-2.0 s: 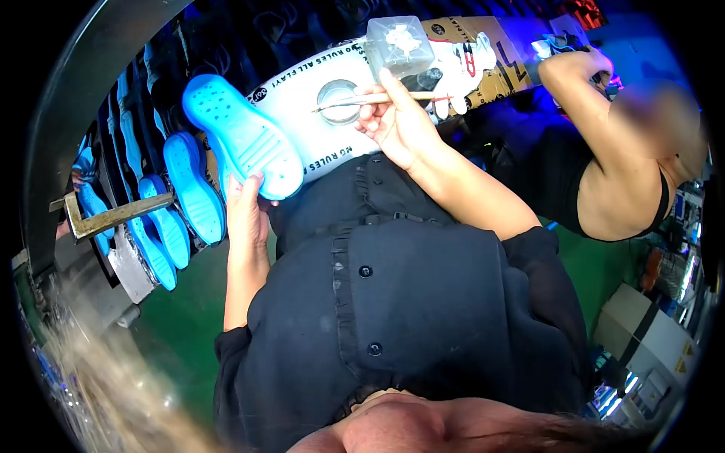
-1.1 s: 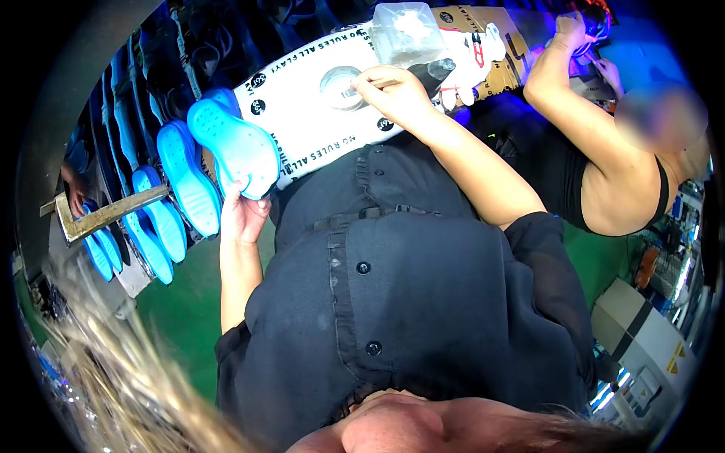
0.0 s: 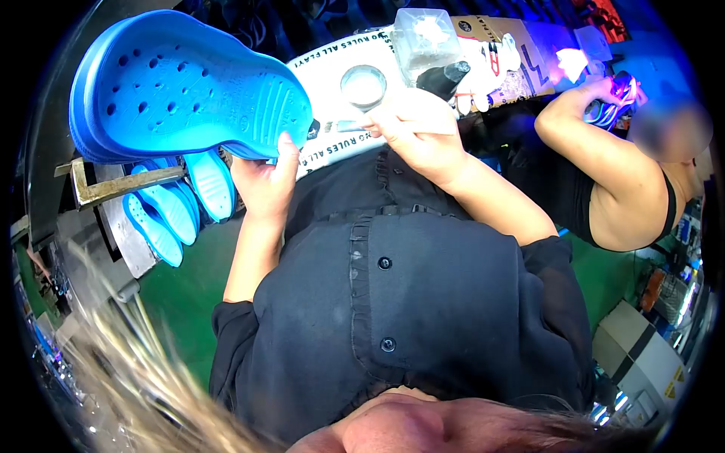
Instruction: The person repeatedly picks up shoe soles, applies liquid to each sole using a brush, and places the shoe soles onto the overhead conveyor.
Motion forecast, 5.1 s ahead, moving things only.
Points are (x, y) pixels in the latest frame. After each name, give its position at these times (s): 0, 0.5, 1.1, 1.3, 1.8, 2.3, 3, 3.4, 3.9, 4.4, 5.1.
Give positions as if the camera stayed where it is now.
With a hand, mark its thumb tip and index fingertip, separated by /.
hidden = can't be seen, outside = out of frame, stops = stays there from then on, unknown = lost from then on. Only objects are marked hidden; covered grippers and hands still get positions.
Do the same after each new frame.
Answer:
wooden-handled brush: (391, 125) (377, 119) (377, 133) (373, 139) (390, 127) (410, 121) (494, 118) (495, 115) (417, 88) (386, 81) (423, 76)
stack of blue soles: (198, 93) (198, 90) (193, 116) (188, 134) (194, 89) (213, 73) hidden hidden hidden hidden hidden
stack of blue soles: (210, 181) (210, 181) (210, 181) (210, 181) (210, 181) (210, 181) (210, 181) (210, 181) (210, 181) (203, 153) (206, 89)
right hand: (374, 120)/(367, 115) (369, 123)/(367, 119) (364, 132)/(364, 131) (355, 138)/(361, 138) (374, 117)/(372, 121) (392, 109)/(385, 116) (494, 102)/(480, 111) (493, 98)/(478, 107) (414, 70)/(403, 82) (365, 83)/(370, 84) (435, 57)/(409, 68)

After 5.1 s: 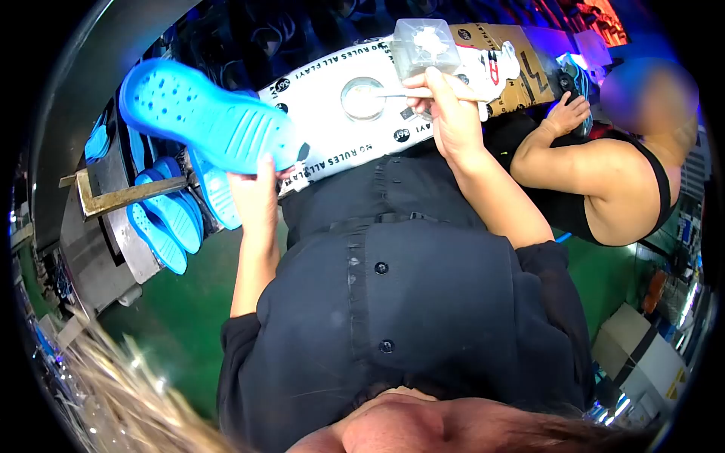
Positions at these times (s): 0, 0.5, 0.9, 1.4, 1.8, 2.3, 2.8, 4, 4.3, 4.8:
wooden-handled brush: (421, 93) (383, 145) (384, 144) (380, 147) (382, 151) (384, 150) (452, 123) (449, 115) (427, 120) (415, 121)
stack of blue soles: (210, 119) (221, 96) (221, 102) (220, 100) (212, 108) (216, 115) hidden hidden hidden hidden
stack of blue soles: (251, 147) (251, 147) (251, 147) (251, 147) (251, 147) (251, 147) (251, 147) (251, 147) (247, 146) (213, 107)
left hand: (268, 155)/(252, 140) (300, 149)/(287, 134) (299, 151)/(284, 135) (299, 156)/(287, 140) (300, 151)/(284, 134) (299, 154)/(290, 142) (277, 150)/(247, 97) (246, 177)/(227, 144) (233, 171)/(231, 168) (285, 149)/(265, 132)
right hand: (433, 73)/(407, 84) (371, 141)/(371, 140) (371, 139)/(367, 137) (367, 146)/(365, 144) (368, 150)/(367, 149) (363, 146)/(372, 146) (432, 112)/(426, 119) (431, 103)/(420, 116) (418, 104)/(408, 119) (406, 106)/(394, 119)

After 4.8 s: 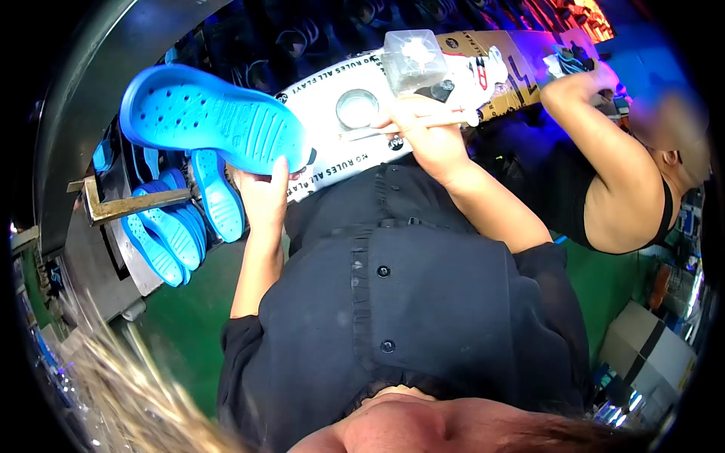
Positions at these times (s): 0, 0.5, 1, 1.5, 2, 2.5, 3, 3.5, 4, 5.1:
wooden-handled brush: (402, 125) (391, 142) (392, 142) (378, 152) (389, 148) (437, 126) (488, 129) (474, 123) (427, 122) (396, 145)
stack of blue soles: (215, 119) (228, 94) (226, 96) (220, 98) (207, 126) (187, 109) hidden hidden hidden hidden
stack of blue soles: (217, 195) (217, 195) (217, 195) (217, 195) (217, 195) (217, 195) (217, 195) (217, 195) (215, 188) (258, 84)
left hand: (284, 157)/(265, 142) (304, 151)/(286, 135) (303, 155)/(282, 138) (305, 151)/(284, 134) (303, 152)/(286, 138) (286, 139)/(257, 117) unknown
right hand: (393, 111)/(383, 124) (376, 137)/(374, 142) (374, 138)/(374, 138) (364, 146)/(367, 150) (371, 140)/(373, 148) (423, 112)/(413, 116) (488, 112)/(468, 123) (473, 108)/(454, 120) (421, 102)/(409, 117) (380, 135)/(376, 141)

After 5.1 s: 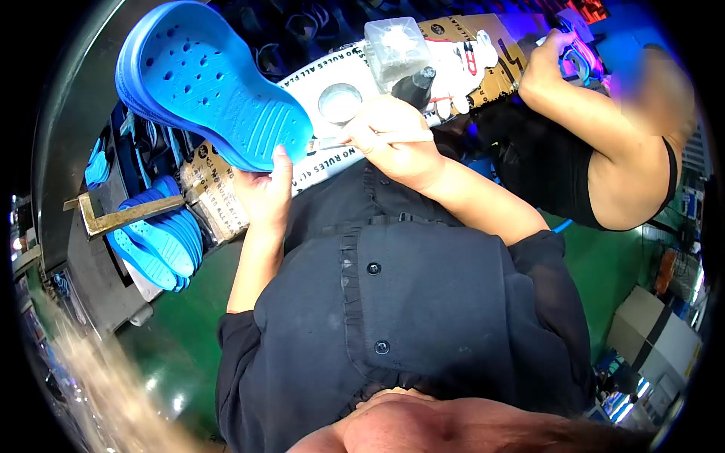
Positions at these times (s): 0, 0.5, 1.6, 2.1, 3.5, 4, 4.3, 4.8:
wooden-handled brush: (368, 139) (363, 138) (359, 147) (382, 133) (427, 112) (366, 120) (361, 122) (370, 120)
stack of blue soles: (213, 96) (210, 94) (199, 121) (201, 111) hidden hidden hidden hidden
stack of blue soles: (165, 238) (165, 238) (165, 238) (165, 238) (165, 238) (159, 240) (167, 251) (209, 270)
stack of blue soles: hidden hidden hidden hidden (178, 228) (176, 224) (182, 232) (225, 245)
left hand: (283, 148)/(255, 131) (284, 149)/(270, 135) (284, 151)/(263, 134) (284, 149)/(268, 133) (208, 216)/(213, 215) (184, 258)/(188, 251) (201, 275)/(198, 268) (245, 304)/(235, 289)
right hand: (350, 131)/(348, 137) (344, 133)/(347, 136) (343, 145)/(348, 147) (360, 127)/(361, 134) (417, 96)/(413, 95) (363, 103)/(353, 102) (353, 105)/(345, 110) (353, 108)/(346, 114)

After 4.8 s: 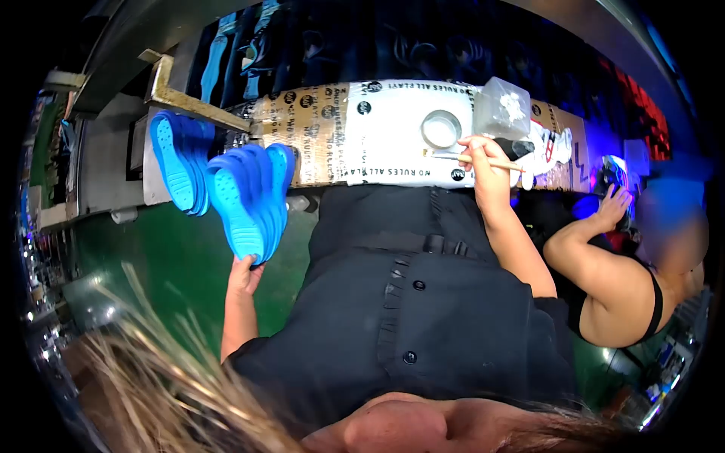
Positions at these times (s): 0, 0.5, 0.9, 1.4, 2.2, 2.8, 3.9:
wooden-handled brush: (478, 160) (495, 163) (472, 138) (481, 137) (482, 177) (472, 169) (476, 174)
stack of blue soles: (240, 207) (308, 129) (309, 131) (335, 136) (372, 63) (377, 61) (373, 98)
stack of blue soles: (272, 193) (338, 125) (318, 131) stops
left hand: (254, 257)/(248, 238) (316, 183)/(300, 168) (288, 163)/(289, 160) (317, 174)/(321, 162) (398, 138)/(375, 108) (402, 143)/(388, 120) (409, 148)/(408, 133)
right hand: (471, 143)/(461, 144) (494, 148)/(484, 147) (462, 132)/(462, 133) (471, 129)/(470, 130) (474, 168)/(469, 163) (465, 161)/(461, 162) (461, 163)/(461, 160)

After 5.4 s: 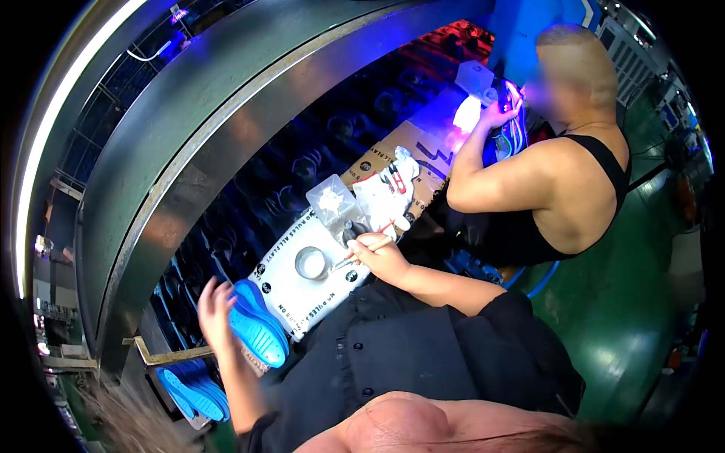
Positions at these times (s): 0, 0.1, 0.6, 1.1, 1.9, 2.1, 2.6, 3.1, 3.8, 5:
wooden-handled brush: (362, 253) (349, 258) (317, 275) (313, 279) (328, 273) (327, 273) (319, 291) (318, 295) stops
stack of blue soles: (193, 391) (193, 391) (188, 394) (221, 404) (211, 354) (203, 364) (219, 310) (210, 307) (215, 305) (217, 312)
stack of blue soles: hidden hidden (197, 383) (227, 390) (225, 354) stops
left hand: (221, 292)/(212, 279) (190, 357)/(176, 359) (213, 408)/(217, 406) (254, 421)/(248, 412) (228, 373)/(229, 372) (218, 384)/(218, 373) (269, 319)/(246, 309) (269, 318)/(248, 311) (274, 319)/(254, 313) (274, 320)/(255, 313)
right hand: (352, 245)/(350, 256) (341, 250)/(339, 260) (309, 261)/(311, 272) (303, 268)/(307, 280) (319, 262)/(319, 273) (318, 262)/(319, 273) (305, 288)/(307, 293) (304, 295)/(308, 297) stops

